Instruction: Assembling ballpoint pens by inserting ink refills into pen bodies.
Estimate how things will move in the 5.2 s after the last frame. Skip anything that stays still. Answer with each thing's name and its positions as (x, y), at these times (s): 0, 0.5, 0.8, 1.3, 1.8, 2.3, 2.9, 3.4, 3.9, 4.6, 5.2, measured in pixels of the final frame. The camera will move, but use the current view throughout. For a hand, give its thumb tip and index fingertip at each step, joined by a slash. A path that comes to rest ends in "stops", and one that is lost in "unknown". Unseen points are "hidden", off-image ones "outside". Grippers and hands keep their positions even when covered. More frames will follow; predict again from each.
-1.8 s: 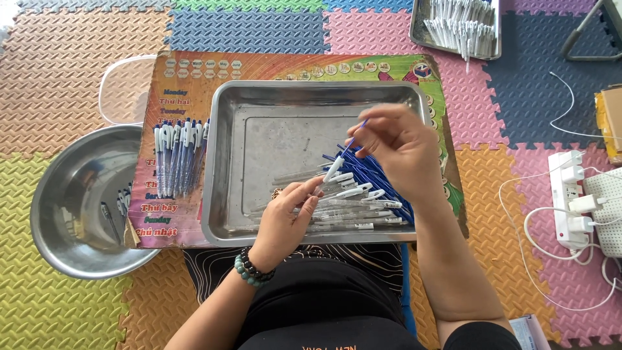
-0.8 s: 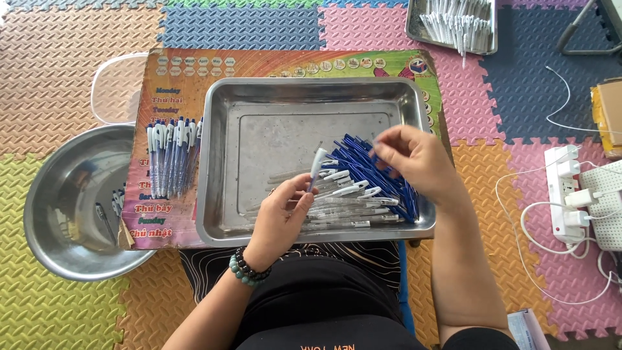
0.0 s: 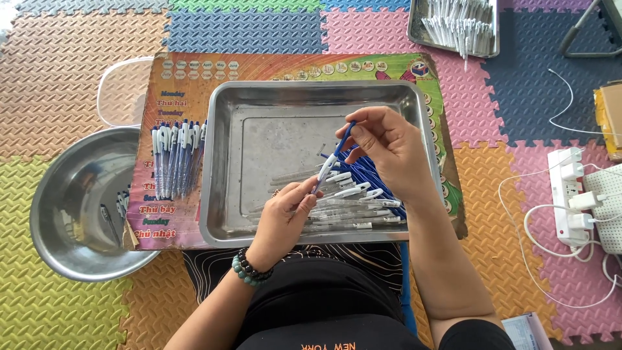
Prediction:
clear pen body with white clip: (322, 178) (324, 175) (324, 175) (323, 173) (321, 172) (322, 173) (185, 130) hidden hidden hidden hidden
blue pen plunger: (344, 138) (345, 140) (343, 144) (339, 149) (336, 148) (338, 148) hidden hidden hidden hidden hidden
clear pen body with white clip: hidden hidden hidden hidden hidden hidden hidden hidden hidden (295, 163) (319, 172)
left hand: (311, 197)/(319, 175) (312, 196)/(319, 174) (311, 197)/(318, 176) (310, 196)/(318, 175) (310, 195)/(317, 175) (310, 196)/(318, 176) (185, 160)/(181, 140) (199, 160)/(190, 146) (301, 206)/(300, 199) (277, 195)/(279, 181) (307, 203)/(310, 185)
right hand: (354, 128)/(349, 121) (348, 131)/(349, 121) (346, 136)/(347, 126) (342, 141)/(343, 135) (338, 146)/(335, 146) (339, 146)/(335, 147) (367, 137)/(369, 128) (369, 154)/(368, 153) (351, 160)/(352, 160) (319, 149)/(323, 149) (328, 136)/(329, 123)

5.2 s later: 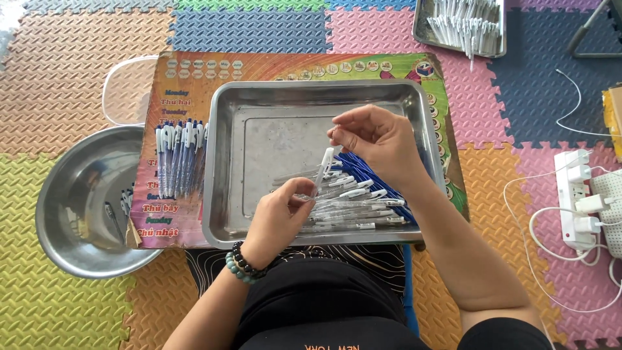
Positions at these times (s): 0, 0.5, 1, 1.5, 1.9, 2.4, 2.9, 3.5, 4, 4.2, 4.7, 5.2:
clear pen body with white clip: (322, 173) (322, 174) (317, 174) (301, 174) (316, 181) (321, 183) (321, 180) (302, 166) (310, 169) (314, 170) (321, 175) (327, 178)
blue ink refill: hidden hidden hidden hidden (354, 123) (345, 134) (322, 157) (303, 176) (308, 178) (311, 179) hidden hidden
blue pen plunger: hidden hidden hidden hidden hidden hidden hidden hidden (332, 150) (337, 141) (346, 144) (347, 158)
left hand: (310, 204)/(313, 186) (308, 203)/(312, 185) (308, 202)/(312, 178) (314, 196)/(315, 187) (313, 197)/(317, 178) (315, 200)/(319, 183) (314, 199)/(320, 178) (302, 194)/(298, 171) (305, 195)/(304, 172) (307, 195)/(308, 173) (307, 197)/(316, 175) (308, 200)/(321, 178)
right hand: (332, 137)/(333, 124) (336, 143)/(338, 133) (331, 150)/(328, 144) (348, 156)/(353, 159) (359, 123)/(376, 83) (347, 137)/(360, 96) (329, 155)/(330, 142) (343, 162)/(342, 163) (339, 162)/(331, 149) (347, 145)/(338, 139) (353, 148)/(351, 149) (349, 155)/(349, 153)

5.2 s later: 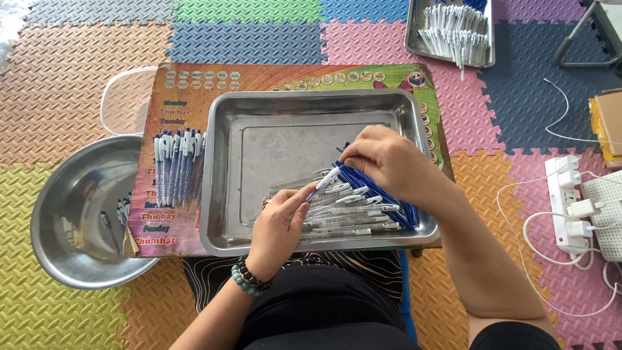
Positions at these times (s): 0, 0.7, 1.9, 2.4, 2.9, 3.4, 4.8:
clear pen body with white clip: (322, 185) (319, 180) (318, 179) (321, 181) (320, 180) (159, 148) hidden
left hand: (304, 206)/(316, 184) (305, 204)/(310, 185) (304, 206)/(308, 186) (305, 206)/(312, 188) (305, 206)/(313, 187) (162, 173)/(156, 161) (306, 199)/(308, 198)
right hand: (343, 161)/(343, 160) (341, 147)/(340, 141) (337, 155)/(333, 156) (340, 154)/(337, 163) (341, 157)/(333, 153) (351, 167)/(346, 158) (369, 148)/(367, 145)

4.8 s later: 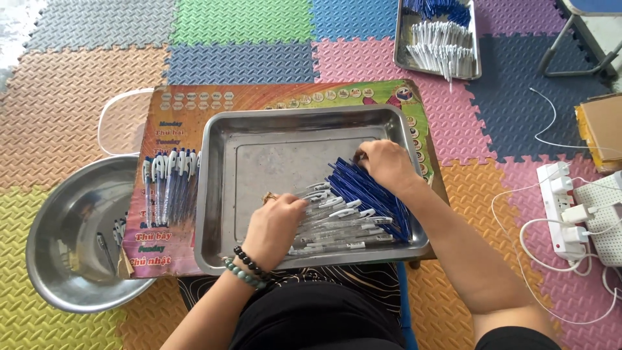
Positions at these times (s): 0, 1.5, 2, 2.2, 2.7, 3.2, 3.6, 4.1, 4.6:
clear pen body with white clip: hidden (285, 175) (285, 175) (292, 176) (304, 186) (307, 185) (300, 177) (306, 185) (309, 186)
blue ink refill: hidden hidden hidden hidden hidden hidden hidden (350, 146) (337, 147)
left hand: (302, 214)/(304, 214) (278, 198)/(279, 180) (280, 196)/(280, 179) (285, 197)/(286, 179) (293, 203)/(298, 187) (295, 202)/(301, 185) (292, 201)/(297, 178) (294, 203)/(302, 183) (297, 205)/(305, 183)
right hand: (363, 162)/(361, 159) (328, 187)/(326, 184) (324, 211)/(324, 204) (318, 211)/(319, 207) (327, 161)/(327, 158) (321, 167)/(317, 166) (349, 174)/(352, 173) (365, 121)/(360, 119) (360, 118)/(355, 118)

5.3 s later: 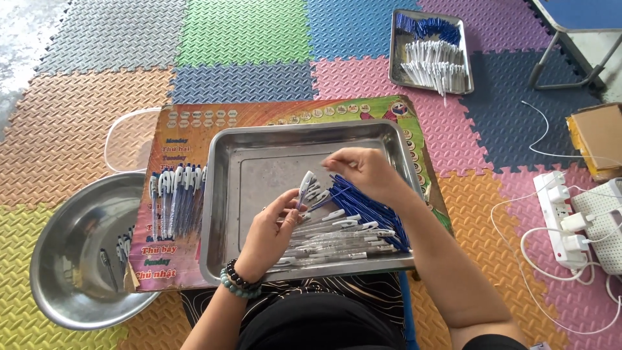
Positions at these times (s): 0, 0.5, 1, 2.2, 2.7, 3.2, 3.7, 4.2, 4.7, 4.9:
blue pen plunger: hidden hidden (329, 158) (327, 170) (324, 175) (322, 174) hidden hidden hidden (316, 169)
right hand: (326, 164)/(322, 165) (363, 192)/(360, 187) (332, 172)/(328, 164) (329, 155)/(332, 159) (325, 165)/(327, 166) (324, 170)/(320, 174) (324, 173)/(324, 185) (327, 170)/(333, 190) (327, 168)/(335, 188) (353, 154)/(350, 154)

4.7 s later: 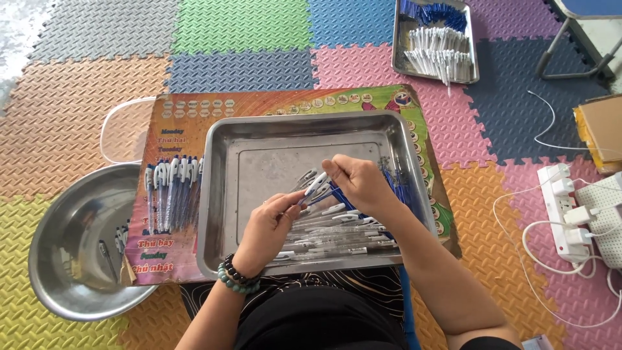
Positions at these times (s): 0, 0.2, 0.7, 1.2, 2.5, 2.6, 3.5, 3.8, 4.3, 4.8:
clear pen body with white clip: (312, 190) (302, 184) (185, 179) hidden hidden hidden hidden hidden hidden hidden
clear pen body with white clip: hidden hidden hidden hidden (311, 192) (311, 192) (292, 181) (302, 183) (306, 187) (311, 187)
blue ink refill: hidden hidden hidden hidden hidden hidden hidden (334, 165) (334, 146) (321, 162)
left hand: (296, 206)/(306, 190) (288, 203)/(296, 185) (183, 197)/(180, 189) (205, 189)/(204, 179) (314, 206)/(310, 189) (315, 206)/(310, 189) (294, 188)/(294, 174) (303, 195)/(303, 176) (307, 200)/(307, 180) (309, 201)/(311, 181)
right hand: (328, 162)/(335, 182) (354, 147)/(351, 148) (367, 163)/(370, 158) (358, 171)/(358, 169) (325, 164)/(329, 154) (323, 171)/(324, 162) (347, 186)/(351, 183) (352, 150)/(359, 145) (359, 111)/(362, 114) (327, 139)/(325, 139)

